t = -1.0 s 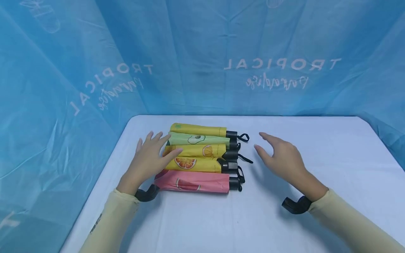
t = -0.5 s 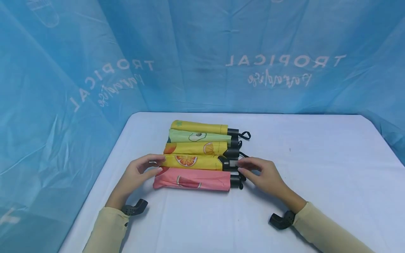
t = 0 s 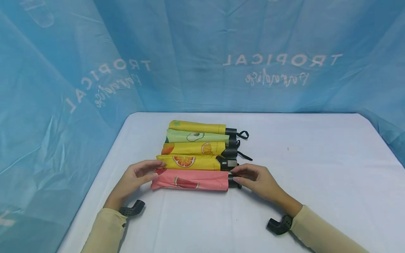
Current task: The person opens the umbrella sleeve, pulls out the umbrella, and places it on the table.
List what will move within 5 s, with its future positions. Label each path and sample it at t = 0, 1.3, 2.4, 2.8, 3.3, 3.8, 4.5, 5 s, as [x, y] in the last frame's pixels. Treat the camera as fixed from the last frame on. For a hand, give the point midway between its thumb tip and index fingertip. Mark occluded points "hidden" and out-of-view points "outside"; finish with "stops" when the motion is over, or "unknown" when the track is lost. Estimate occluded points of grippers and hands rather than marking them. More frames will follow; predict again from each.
pink watermelon umbrella sleeve: [191, 180] [190, 181] [189, 170] [186, 171] [183, 171] [181, 171] [183, 172] [179, 171]
pink and black folded umbrella: [233, 181] [235, 181] [242, 169] [246, 171] [246, 170] [249, 168] [255, 171] [262, 173]
left hand: [156, 169] [170, 180] [161, 168] [158, 168] [156, 168] [154, 167] stops
right hand: [229, 175] [225, 180] [240, 169] [249, 170] [254, 169] [262, 166] [276, 170] [290, 171]

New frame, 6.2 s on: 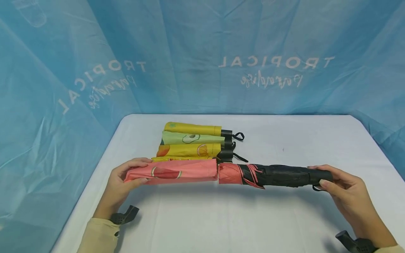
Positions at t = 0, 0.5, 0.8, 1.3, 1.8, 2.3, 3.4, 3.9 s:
pink watermelon umbrella sleeve: [171, 171] [170, 171] [171, 172] [173, 173] [176, 176] [182, 184] [187, 190] [188, 191]
pink and black folded umbrella: [273, 175] [291, 175] [299, 175] [303, 181] [301, 186] stops
left hand: [145, 170] [143, 170] [144, 170] [146, 171] [151, 173] [159, 178] [163, 186] [164, 187]
right hand: [311, 172] [330, 171] [336, 171] [335, 175] [333, 177] [331, 179] stops

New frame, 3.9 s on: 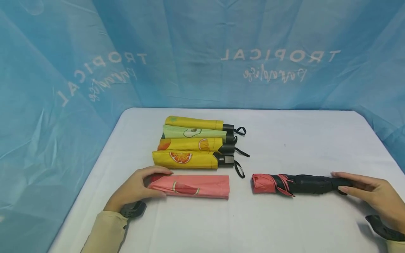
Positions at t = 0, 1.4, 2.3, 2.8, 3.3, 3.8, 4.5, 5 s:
left hand: [165, 182] [156, 151] [158, 156] [161, 161] [168, 165] [166, 162] stops
right hand: [331, 178] [244, 145] [224, 160] stops

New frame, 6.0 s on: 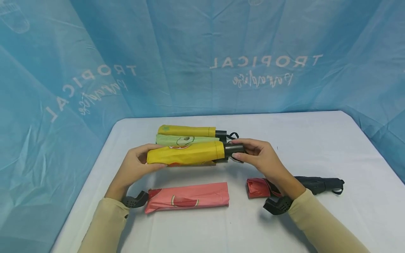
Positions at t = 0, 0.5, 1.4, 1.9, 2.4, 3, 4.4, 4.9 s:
yellow orange-print umbrella sleeve: [186, 153] [194, 150] [198, 153] [196, 153] [194, 154] [196, 153] stops
green and black folded umbrella: [234, 149] [242, 146] [250, 151] [250, 149] [251, 148] [254, 148] [259, 146] [260, 146]
left hand: [161, 156] [169, 151] [172, 155] [170, 155] [168, 155] stops
right hand: [228, 149] [235, 145] [244, 148] [251, 147] [257, 146] [261, 145] [268, 142] [272, 141]

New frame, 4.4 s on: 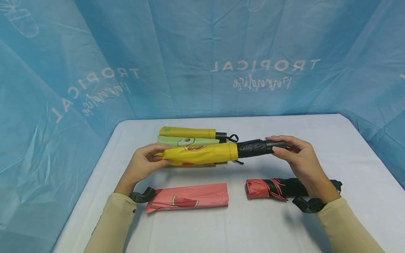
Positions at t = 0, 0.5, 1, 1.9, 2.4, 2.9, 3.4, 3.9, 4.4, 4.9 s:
yellow orange-print umbrella sleeve: [199, 154] [200, 154] [199, 154] [196, 155] [193, 154] [192, 153] [193, 154] [193, 153] [191, 153] [189, 155]
green and black folded umbrella: [258, 148] [260, 147] [261, 147] [264, 145] [266, 144] [267, 144] [269, 144] [271, 144] [276, 143] [283, 144]
left hand: [168, 155] [167, 155] [167, 156] [164, 155] [162, 155] [159, 153] [159, 153] [159, 153] [157, 152] [155, 153]
right hand: [267, 144] [271, 143] [273, 142] [283, 139] [288, 136] [292, 136] [297, 136] [301, 135] [310, 133] [318, 134]

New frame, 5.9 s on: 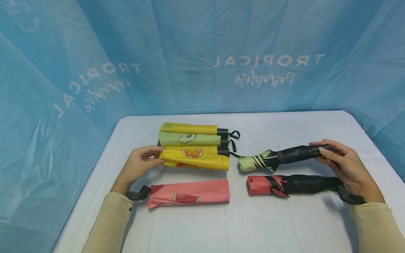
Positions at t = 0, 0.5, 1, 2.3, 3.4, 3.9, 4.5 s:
yellow orange-print umbrella sleeve: [194, 160] [194, 161] [195, 172] stops
green and black folded umbrella: [285, 156] [286, 163] [287, 165] [280, 166] stops
umbrella in yellow citrus sleeve: [196, 149] [196, 149] [196, 149] [196, 149] [188, 152] stops
left hand: [161, 156] [162, 156] [166, 170] [155, 152] [156, 153] [160, 154] [166, 156]
right hand: [313, 147] [311, 157] [309, 158] [240, 144] [218, 153] stops

